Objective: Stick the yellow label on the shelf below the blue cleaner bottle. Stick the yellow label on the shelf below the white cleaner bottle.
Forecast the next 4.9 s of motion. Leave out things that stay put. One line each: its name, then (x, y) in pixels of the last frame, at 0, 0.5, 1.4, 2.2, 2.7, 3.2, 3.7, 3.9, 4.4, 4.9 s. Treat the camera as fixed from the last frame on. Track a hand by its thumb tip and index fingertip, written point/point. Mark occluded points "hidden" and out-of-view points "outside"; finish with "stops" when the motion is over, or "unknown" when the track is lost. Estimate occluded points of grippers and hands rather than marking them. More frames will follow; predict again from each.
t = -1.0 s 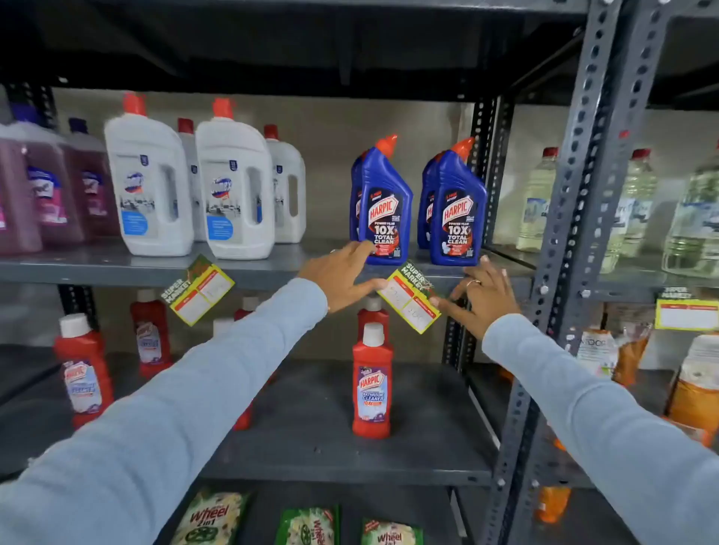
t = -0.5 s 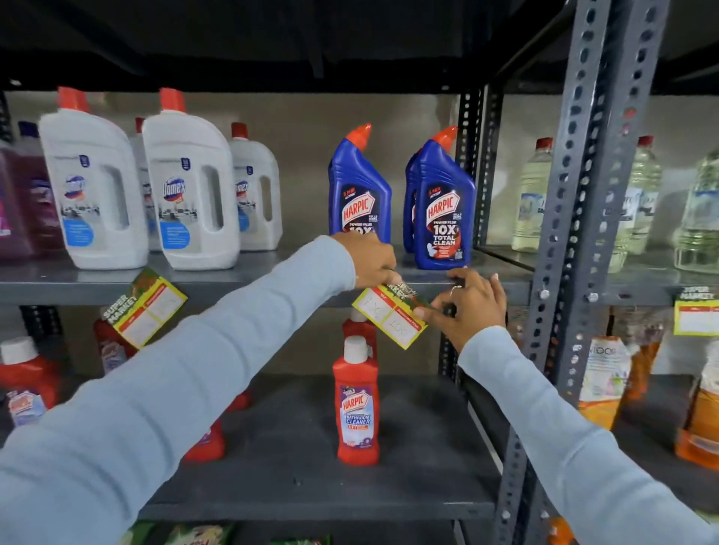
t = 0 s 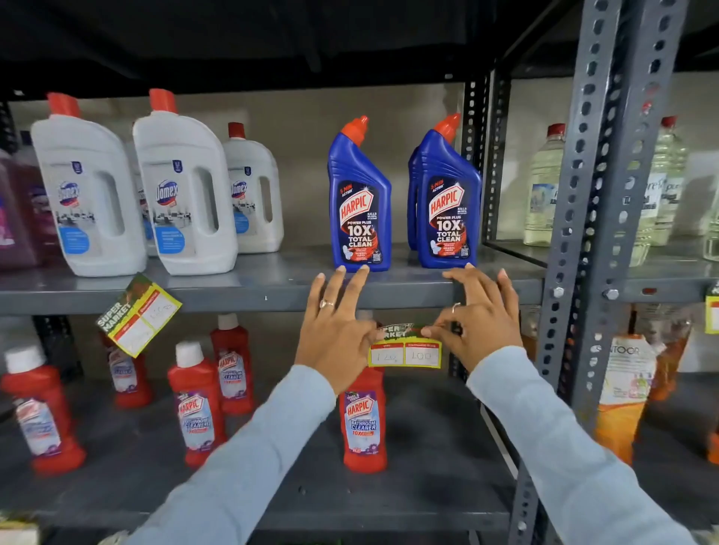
yellow supermarket price label: (404, 347) (406, 312) stops
yellow supermarket price label: (139, 316) (139, 316) (139, 316) (133, 317) (144, 320) (143, 347) (145, 318) (147, 317) (129, 319) (123, 318)
left hand: (381, 335)/(372, 338) (380, 284)/(373, 281) (343, 294)/(313, 316) (85, 329)/(86, 312) (110, 322)/(117, 322) (93, 334)/(102, 337) (92, 291)/(103, 290) (99, 292)/(103, 293) (98, 297)/(48, 311) outside
right hand: (423, 328)/(430, 321) (424, 287)/(437, 290) (449, 290)/(453, 281) (116, 297)/(154, 275) (116, 293)/(153, 280) (147, 338)/(173, 324) (143, 308)/(189, 301) (144, 310)/(185, 295) (99, 289)/(187, 271) (138, 304)/(138, 272)

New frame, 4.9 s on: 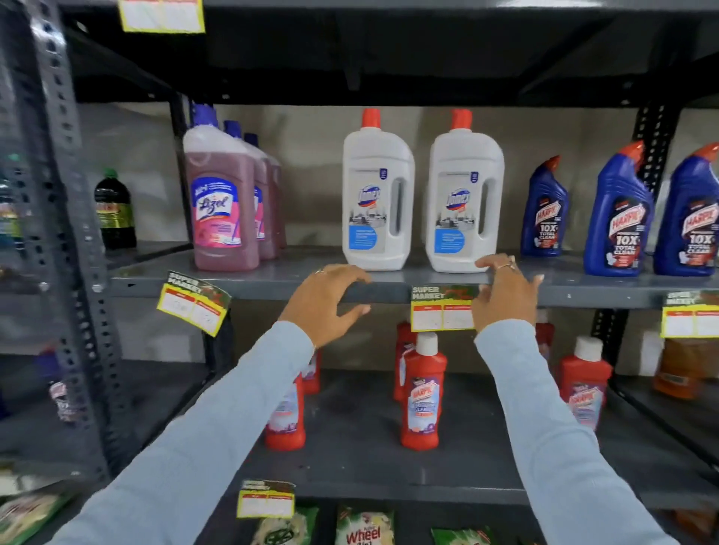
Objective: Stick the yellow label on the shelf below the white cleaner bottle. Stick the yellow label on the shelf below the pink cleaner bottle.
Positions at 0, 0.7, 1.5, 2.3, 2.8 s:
left hand: (367, 310)/(366, 289) (166, 271)/(177, 266) (161, 285)/(173, 289) (171, 284)/(164, 291) (174, 288)/(148, 290)
right hand: (486, 296)/(478, 269) (211, 298)/(241, 298) (209, 302)/(236, 289) (215, 300)/(240, 279) (181, 288)/(249, 264)

